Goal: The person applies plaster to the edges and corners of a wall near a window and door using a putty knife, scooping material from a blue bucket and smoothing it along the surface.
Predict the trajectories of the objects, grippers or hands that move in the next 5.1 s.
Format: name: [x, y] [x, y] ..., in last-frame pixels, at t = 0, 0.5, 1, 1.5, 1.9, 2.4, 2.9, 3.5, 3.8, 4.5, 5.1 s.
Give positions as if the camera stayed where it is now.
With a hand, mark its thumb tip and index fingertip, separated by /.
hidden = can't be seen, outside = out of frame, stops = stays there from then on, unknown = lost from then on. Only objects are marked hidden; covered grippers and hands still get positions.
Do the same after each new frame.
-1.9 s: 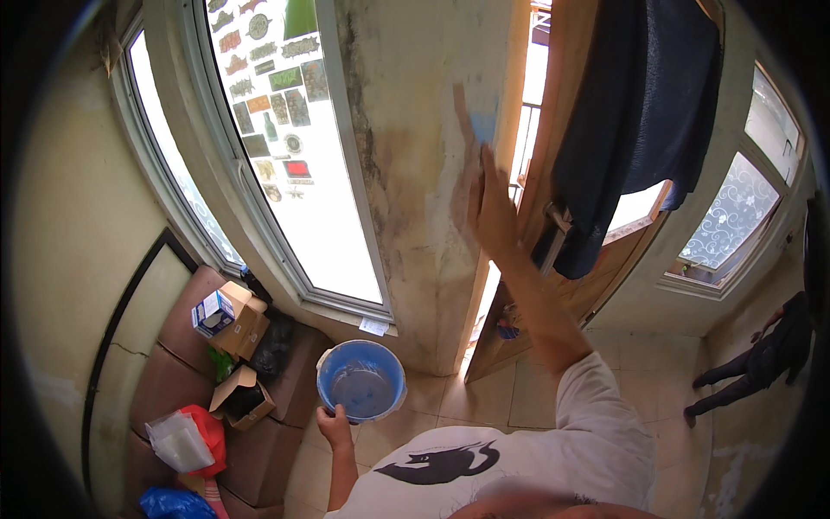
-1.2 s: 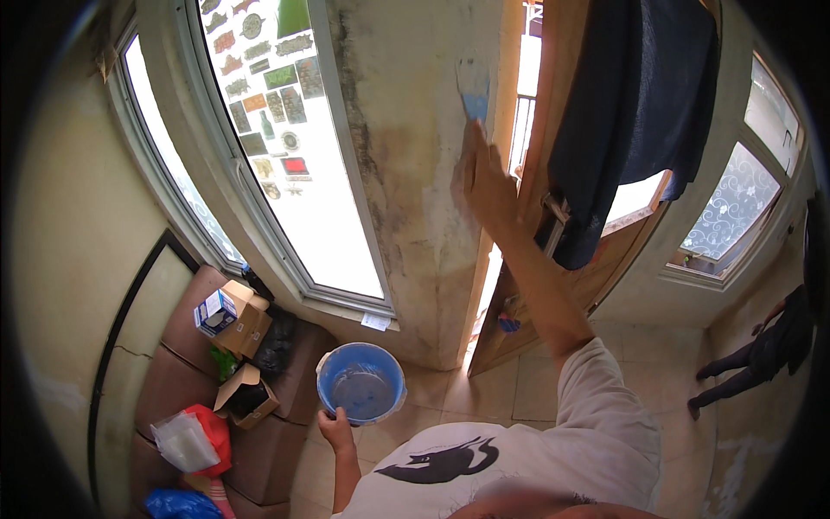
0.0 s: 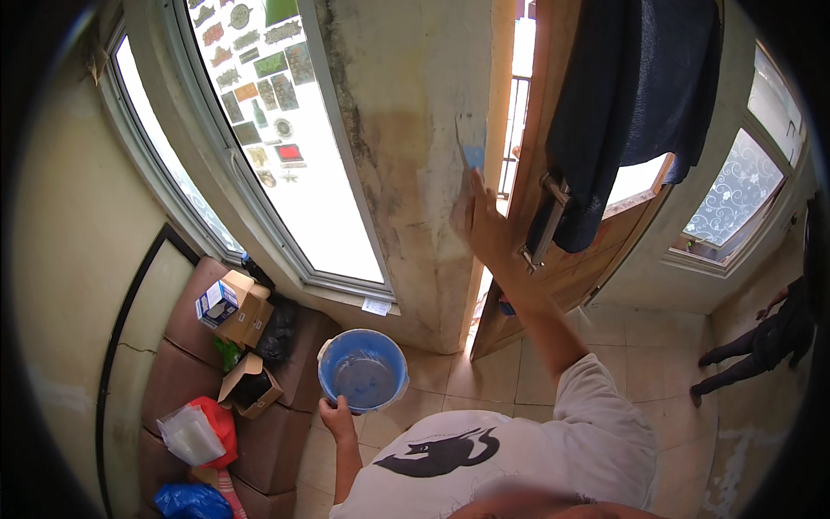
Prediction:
blue plastic bucket: [362, 371] [366, 371] [362, 374] [365, 376] [361, 375] [364, 374] [365, 377] [362, 378] [366, 373] [376, 380] [387, 391]
putty knife: [473, 157] [482, 24] [466, 190] [473, 138] [462, 256] [460, 218] [453, 224] [454, 235] [454, 274] [456, 369] [454, 386]
left hand: [340, 396]/[337, 400] [342, 396]/[340, 400] [341, 400]/[339, 403] [343, 403]/[340, 406] [344, 404]/[342, 406] [348, 402]/[345, 405] [349, 404]/[347, 409] [347, 404]/[345, 410] [350, 400]/[347, 404] [354, 398]/[347, 404] [365, 402]/[358, 406]
right hand: [470, 203]/[479, 171] [473, 79]/[481, 45] [463, 232]/[470, 203] [470, 181]/[483, 152] [463, 289]/[470, 265] [462, 250]/[470, 224] [456, 253]/[466, 227] [457, 263]/[466, 242] [463, 299]/[468, 282] [461, 383]/[467, 379] [459, 397]/[465, 397]

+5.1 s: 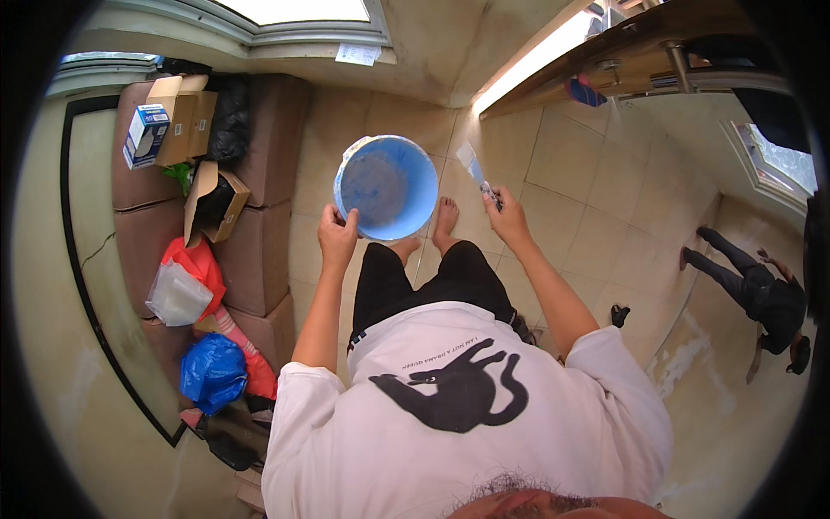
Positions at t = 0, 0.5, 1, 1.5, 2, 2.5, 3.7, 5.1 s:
blue plastic bucket: [385, 188] [389, 170] [395, 154] [417, 145] [420, 144] [415, 141] stops
putty knife: [479, 176] [468, 178] [421, 159] [426, 144] [434, 147] [421, 146] stops
left hand: [355, 209]/[345, 216] [360, 184]/[352, 186] [374, 162]/[367, 162] [400, 148]/[393, 150] [403, 147]/[398, 145] [393, 145]/[387, 144] [396, 148]/[392, 128] [396, 148]/[394, 129]
right hand: [486, 196]/[492, 194] [472, 197]/[475, 196] [432, 174]/[433, 165] [420, 157]/[423, 157] [435, 151]/[439, 154] [425, 155]/[427, 157] [426, 147]/[425, 144] [425, 149]/[426, 150]

